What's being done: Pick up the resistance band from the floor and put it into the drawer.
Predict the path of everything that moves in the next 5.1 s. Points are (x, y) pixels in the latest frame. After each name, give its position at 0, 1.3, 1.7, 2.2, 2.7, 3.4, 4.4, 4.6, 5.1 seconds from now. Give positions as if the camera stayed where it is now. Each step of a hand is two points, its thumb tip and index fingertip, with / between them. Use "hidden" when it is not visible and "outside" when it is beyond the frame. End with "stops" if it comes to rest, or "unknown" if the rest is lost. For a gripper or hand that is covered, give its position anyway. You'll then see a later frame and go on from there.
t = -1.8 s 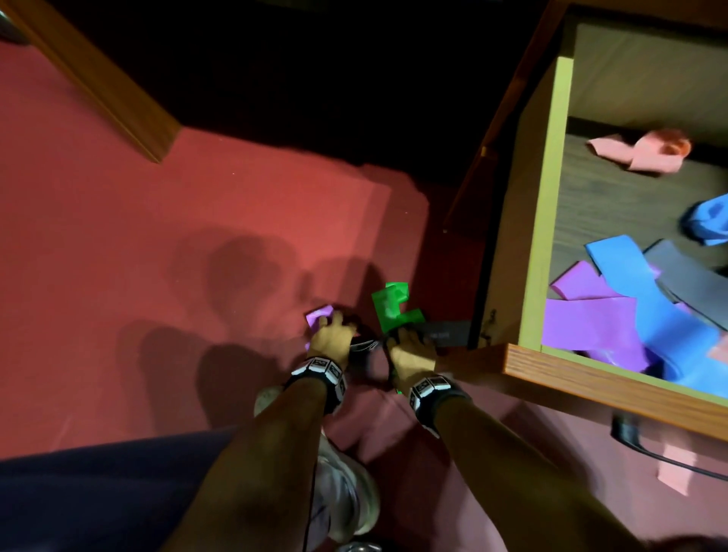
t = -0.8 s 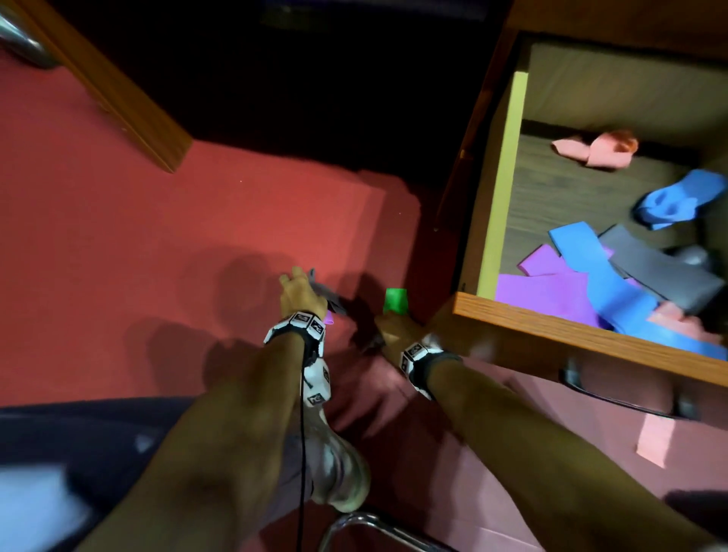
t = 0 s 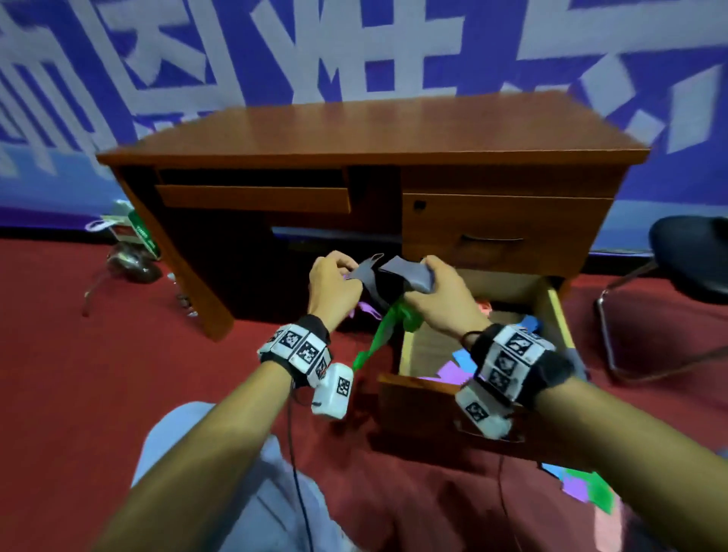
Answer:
green and grey band bunch: (399, 298) (525, 367) stops
multicoloured band bunch: (582, 485) (582, 485) (582, 485) (582, 485) (580, 462) (569, 478) outside (641, 290) (496, 319)
pink resistance band: (609, 526) (609, 526) (609, 526) (609, 526) (609, 526) (620, 499) outside (706, 331) (537, 326)
left hand: (353, 280)/(358, 273) (631, 387)/(646, 371) (625, 514)/(613, 484) (575, 503)/(552, 458) (579, 496)/(568, 444) (552, 500)/(534, 471) (700, 325)/(680, 336) (568, 278)/(556, 287) (465, 331)/(445, 323)
right hand: (406, 295)/(423, 286) (678, 399)/(699, 367) (647, 500)/(672, 460) (595, 492)/(604, 455) (591, 500)/(606, 455) (590, 499)/(591, 498) outside (630, 313)/(652, 309) (503, 325)/(504, 312)

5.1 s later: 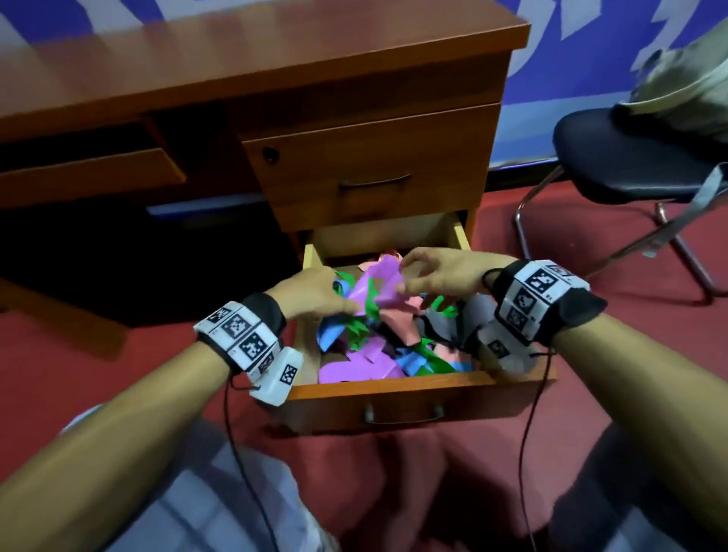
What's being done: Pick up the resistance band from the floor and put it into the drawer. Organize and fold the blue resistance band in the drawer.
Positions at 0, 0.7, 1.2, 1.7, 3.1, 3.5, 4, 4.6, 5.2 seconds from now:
multicoloured band bunch: (369, 302) (348, 326) stops
grey resistance band: (478, 319) (473, 316) (399, 247) (366, 349) stops
blue resistance band: (433, 282) (433, 282) (433, 282) (433, 282) (380, 265) (394, 252) (390, 262) (400, 256) (385, 255)
left hand: (358, 307)/(337, 300) (378, 291)/(362, 288) (406, 279)/(397, 266) (362, 304)/(350, 294) (379, 248)/(373, 241) (372, 239)/(370, 247) (375, 250)/(388, 244) (380, 242)/(381, 243) (385, 236)/(382, 214)
right hand: (396, 292)/(400, 272) (494, 319)/(481, 304) (413, 255)/(412, 231) (410, 286)/(402, 263) (390, 232)/(383, 252) (393, 229)/(394, 249) (386, 238)/(377, 253) (416, 253)/(427, 251) (383, 247)/(383, 270)

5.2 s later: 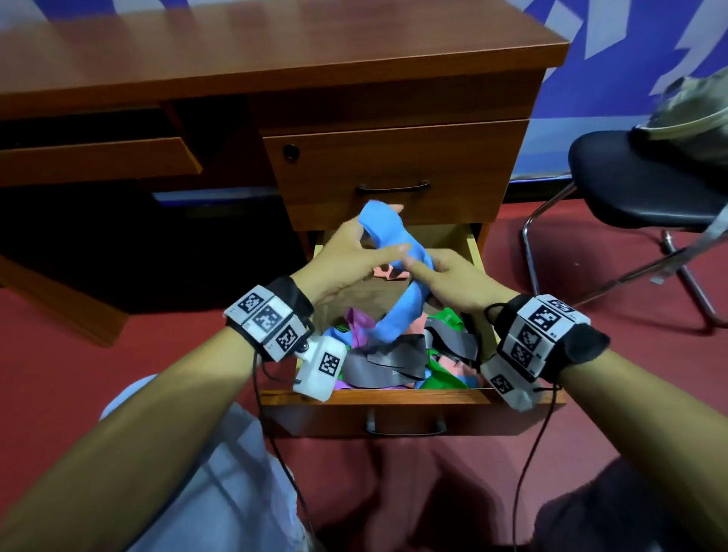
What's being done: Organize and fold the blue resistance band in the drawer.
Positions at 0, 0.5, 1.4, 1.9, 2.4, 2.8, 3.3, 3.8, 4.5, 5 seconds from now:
blue resistance band: (400, 264) (385, 341) (390, 360) stops
pink resistance band: (389, 272) (389, 272) (402, 266) (402, 281) (402, 260) (413, 238) (409, 260) (371, 255) (373, 266) (389, 285)
pink resistance band: (417, 324) (417, 324) (417, 324) (417, 324) (417, 324) (417, 324) (417, 324) (409, 318) (419, 316) (414, 292)
left hand: (403, 245)/(401, 222) (371, 311)/(375, 298) (406, 264)/(397, 265) (398, 277)/(384, 267) (394, 252)/(377, 240) (397, 228)/(380, 256) (382, 243)/(383, 242) (364, 223)/(367, 194) (362, 236)/(365, 226) (377, 257)/(404, 260)
right hand: (400, 256)/(399, 279) (419, 316)/(416, 307) (448, 288)/(446, 282) (405, 253)/(397, 257) (409, 251)/(423, 268) (414, 237)/(433, 246) (418, 265)/(427, 278) (416, 326)/(395, 315) (424, 294)/(418, 293) (420, 261)/(416, 268)

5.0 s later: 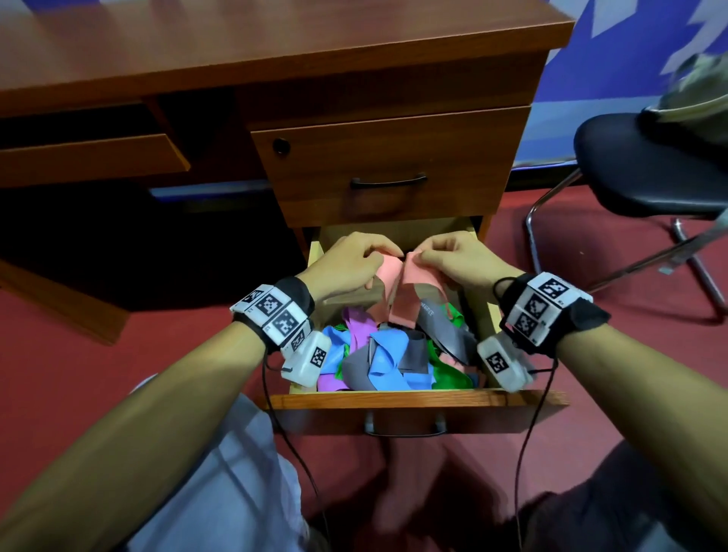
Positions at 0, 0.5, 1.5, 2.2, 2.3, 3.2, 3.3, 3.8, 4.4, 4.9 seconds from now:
pink resistance band: (386, 283) (381, 287) (373, 275) (379, 257) (383, 260) (393, 279) stops
pink resistance band: (412, 289) (416, 266) (403, 267) (424, 253) (416, 257) (400, 284) stops
left hand: (372, 254)/(400, 257) (387, 246)/(393, 265) (377, 243)/(371, 252) (365, 234)/(384, 217) (369, 238)/(376, 218) (389, 256)/(390, 260) (389, 256)/(390, 259) (388, 262)/(389, 263) (384, 257)/(385, 260) (380, 251)/(381, 254)
right hand: (417, 257)/(412, 265) (427, 233)/(416, 236) (390, 261)/(402, 245) (426, 219)/(427, 229) (420, 221)/(422, 238) (399, 260)/(405, 265) (400, 260)/(405, 265) (398, 262)/(405, 266) (395, 277)/(406, 270) (390, 269)/(402, 264)

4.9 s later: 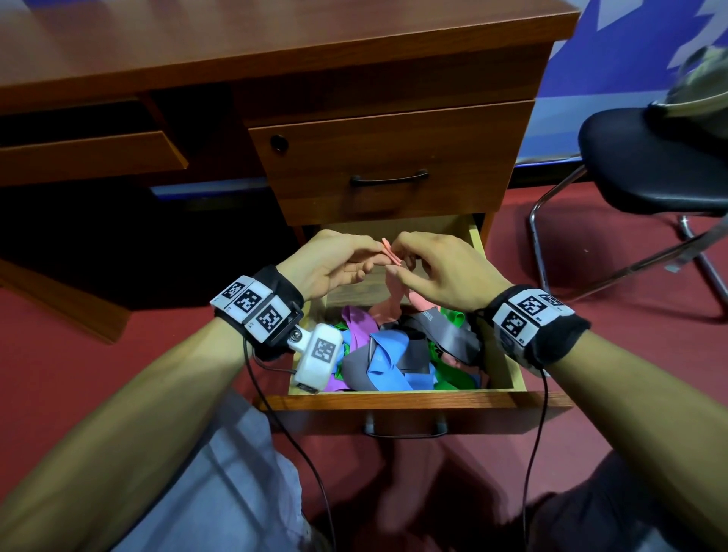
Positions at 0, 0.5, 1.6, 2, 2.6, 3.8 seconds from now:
pink resistance band: (392, 279) (391, 279) (392, 277) (390, 277) (389, 277) (401, 266)
pink resistance band: (402, 282) (401, 282) (406, 277) (404, 277) (405, 278) (409, 269)
left hand: (380, 250)/(382, 253) (375, 252)/(377, 254) (374, 245)/(382, 250) (376, 245)/(384, 250) (375, 245)/(384, 250) (395, 229)/(396, 228)
right hand: (390, 268)/(402, 263) (387, 273)/(403, 266) (399, 252)/(394, 246) (399, 258)/(388, 248) (400, 258)/(388, 248) (411, 228)/(406, 239)

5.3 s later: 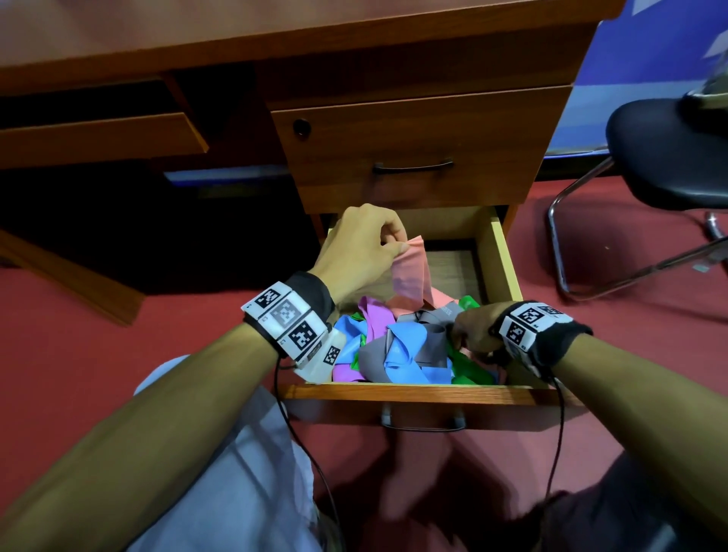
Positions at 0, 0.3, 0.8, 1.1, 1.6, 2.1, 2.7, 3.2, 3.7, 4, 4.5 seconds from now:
pink resistance band: (409, 273) (408, 275) (392, 222) (390, 253) (393, 262) (391, 262) (390, 260) (384, 250) stops
pink resistance band: (417, 277) (417, 278) (397, 225) (393, 256) (397, 265) (395, 265) (393, 262) (387, 252) stops
pink resistance band: hidden hidden (432, 260) (434, 227) (427, 318) (422, 318) (430, 303) (423, 319) (431, 329) (426, 300) (434, 254)
left hand: (401, 246)/(401, 249) (400, 248)/(400, 251) (376, 181)/(375, 185) (379, 210)/(380, 214) (382, 224)/(381, 229) (382, 223)/(383, 228) (377, 219)/(378, 224) (369, 214)/(371, 219) stops
right hand: (480, 344)/(460, 352) (480, 359)/(481, 359) (445, 243)/(447, 246) (455, 206)/(456, 214) (435, 300)/(431, 273) (422, 309)/(422, 295) (424, 266)/(427, 277) (413, 272)/(417, 281) (436, 274)/(432, 276) (447, 217)/(436, 203) (437, 201)/(428, 216)

